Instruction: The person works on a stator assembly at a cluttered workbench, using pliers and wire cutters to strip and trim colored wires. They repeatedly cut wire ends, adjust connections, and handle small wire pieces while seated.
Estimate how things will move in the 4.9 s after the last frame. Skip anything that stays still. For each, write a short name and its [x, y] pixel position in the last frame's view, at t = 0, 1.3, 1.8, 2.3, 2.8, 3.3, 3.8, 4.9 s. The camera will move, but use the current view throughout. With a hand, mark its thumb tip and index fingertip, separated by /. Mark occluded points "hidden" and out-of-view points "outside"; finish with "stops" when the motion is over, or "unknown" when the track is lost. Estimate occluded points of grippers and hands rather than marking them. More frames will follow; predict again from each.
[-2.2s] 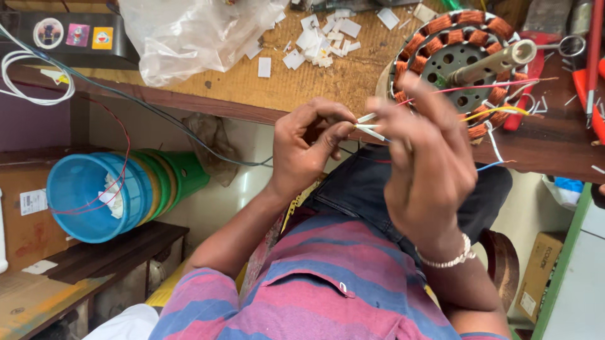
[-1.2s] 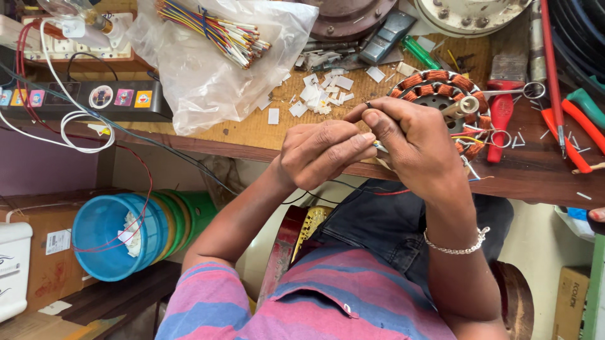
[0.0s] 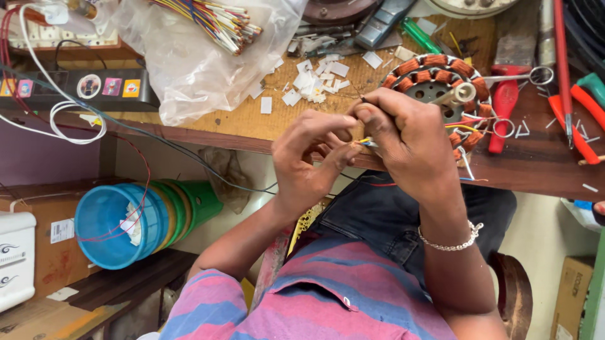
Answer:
copper-wound stator with colored leads: [436, 104] [436, 104] [436, 104] [436, 104] [436, 104] [436, 104] [436, 104] [418, 76]
thin black wire: [346, 176] [347, 169] [350, 162] [350, 164] [319, 197] [290, 227] [279, 217] [389, 148]
left hand: [357, 144]/[350, 128] [353, 137]/[358, 126] [348, 118]/[336, 78] [360, 142]/[350, 127] [346, 153]/[342, 124] [325, 132]/[328, 118] [326, 160]/[328, 149] [385, 87]/[390, 40]
right hand: [361, 106]/[355, 110] [373, 138]/[362, 117] [369, 129]/[364, 116] [368, 137]/[366, 121] [375, 141]/[375, 130] [352, 140]/[352, 130] [360, 151]/[354, 142] [478, 48]/[452, 34]

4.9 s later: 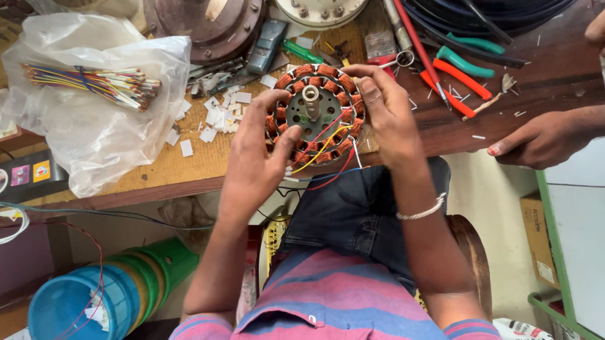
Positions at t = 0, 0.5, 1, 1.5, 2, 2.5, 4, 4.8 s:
yellow-handled wired pliers: [346, 64] [346, 64] [353, 71] [415, 75] [391, 114] [390, 115] [387, 119] [387, 121]
left hand: [297, 126]/[285, 91] [300, 131]/[294, 117] [339, 135]/[353, 110] [355, 115]/[352, 97] [357, 121]/[350, 107] [359, 116]/[348, 116] [362, 119]/[357, 106] [362, 121]/[359, 109]
right hand: [362, 78]/[344, 71] [397, 126]/[391, 123] [360, 86]/[369, 60] [417, 93]/[401, 70] [385, 123]/[384, 110] [400, 113]/[385, 107] [389, 119]/[380, 117] [388, 120]/[380, 119]

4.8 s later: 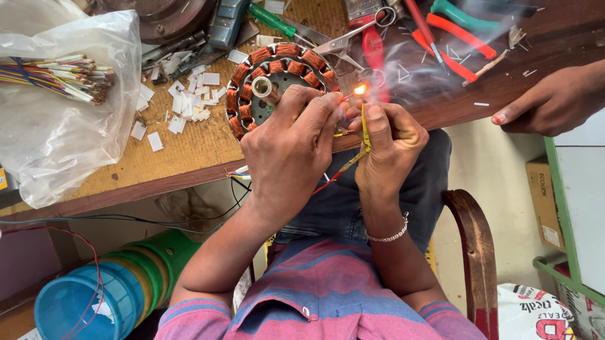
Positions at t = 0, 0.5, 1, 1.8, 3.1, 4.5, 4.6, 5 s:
yellow-handled wired pliers: [365, 112] [366, 112] [364, 113] [363, 112] [373, 104] [391, 114] stops
left hand: [341, 111]/[337, 98] [342, 111]/[338, 97] [341, 110]/[337, 97] [340, 110]/[335, 100] [336, 132]/[327, 113] [330, 107]/[326, 64] [335, 107]/[331, 65] [341, 112]/[352, 62]
right hand: [372, 106]/[363, 105] [372, 107]/[363, 106] [371, 107]/[362, 107] [370, 106]/[360, 106] [388, 97]/[374, 93] [365, 97]/[357, 89] [366, 95]/[359, 88] [354, 103]/[353, 92]

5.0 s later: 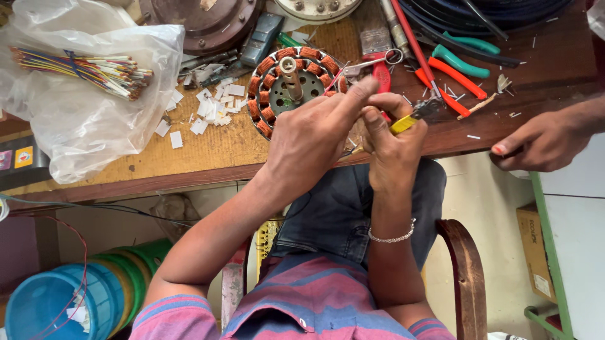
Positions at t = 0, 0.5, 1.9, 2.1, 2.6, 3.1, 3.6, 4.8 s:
yellow-handled wired pliers: [404, 123] [405, 124] [371, 111] stops
left hand: [358, 114]/[373, 68] [354, 123]/[358, 107] [352, 103]/[352, 86] [352, 104]/[352, 87] [350, 104]/[350, 89] [350, 106]/[350, 88] [353, 101]/[350, 89] [353, 110]/[349, 95]
right hand: [369, 109]/[369, 101] [384, 101]/[378, 97] [377, 108]/[368, 109] stops

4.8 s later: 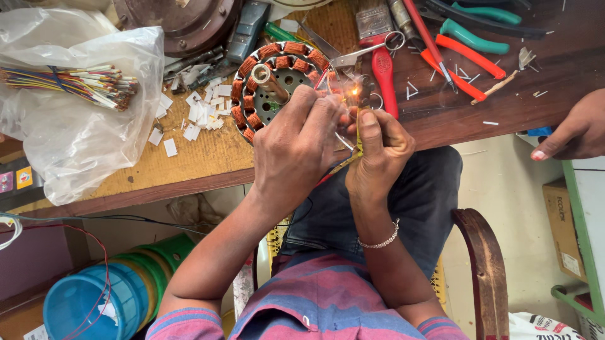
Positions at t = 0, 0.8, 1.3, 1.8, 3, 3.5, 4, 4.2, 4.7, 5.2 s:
yellow-handled wired pliers: [360, 117] [360, 119] [367, 120] [365, 111] [404, 191] [401, 190] [396, 174] [395, 169] [399, 159] [373, 113]
left hand: [341, 119]/[334, 104] [334, 120]/[334, 103] [339, 120]/[339, 102] [331, 161]/[326, 144] [349, 276]/[352, 272] [348, 262]/[351, 256] [338, 193]/[311, 185] [336, 168]/[311, 166] [326, 144]/[322, 139] [338, 147]/[352, 127]
right hand: [365, 113]/[358, 113] [366, 117]/[358, 118] [377, 117]/[368, 115] [377, 110]/[367, 105] [421, 186]/[411, 177] [417, 183]/[408, 178] [411, 165]/[402, 163] [408, 160]/[401, 158] [419, 156]/[404, 148] [393, 108]/[377, 102]

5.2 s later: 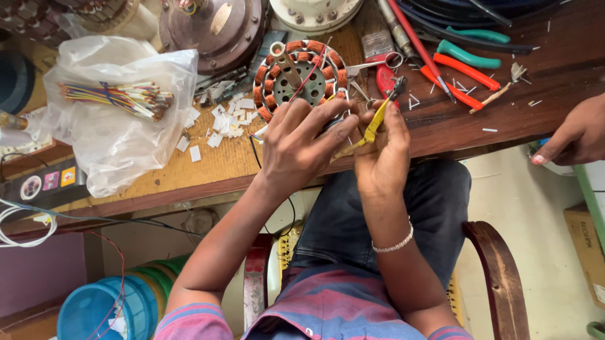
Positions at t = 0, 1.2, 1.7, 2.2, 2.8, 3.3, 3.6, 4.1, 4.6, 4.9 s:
yellow-handled wired pliers: [379, 115] [384, 115] [385, 115] [386, 113] [389, 114] [390, 113] [395, 105] [384, 102] [380, 95] [366, 98]
left hand: [345, 135]/[355, 115] [325, 57]/[301, 43] [319, 61]/[312, 53] [329, 74]/[310, 67] [305, 67]/[306, 46] [348, 94]/[346, 80] [341, 103]/[352, 83] [347, 99]/[352, 54] [336, 93]/[333, 75] [327, 100]/[329, 83]
right hand: [396, 110]/[382, 106] [401, 107]/[385, 104] [402, 107]/[386, 103] [403, 107]/[387, 104] [406, 106]/[389, 103] [407, 109]/[390, 103] [409, 106]/[390, 98] [355, 92]/[348, 88] [358, 82]/[352, 93] [367, 83]/[360, 64]

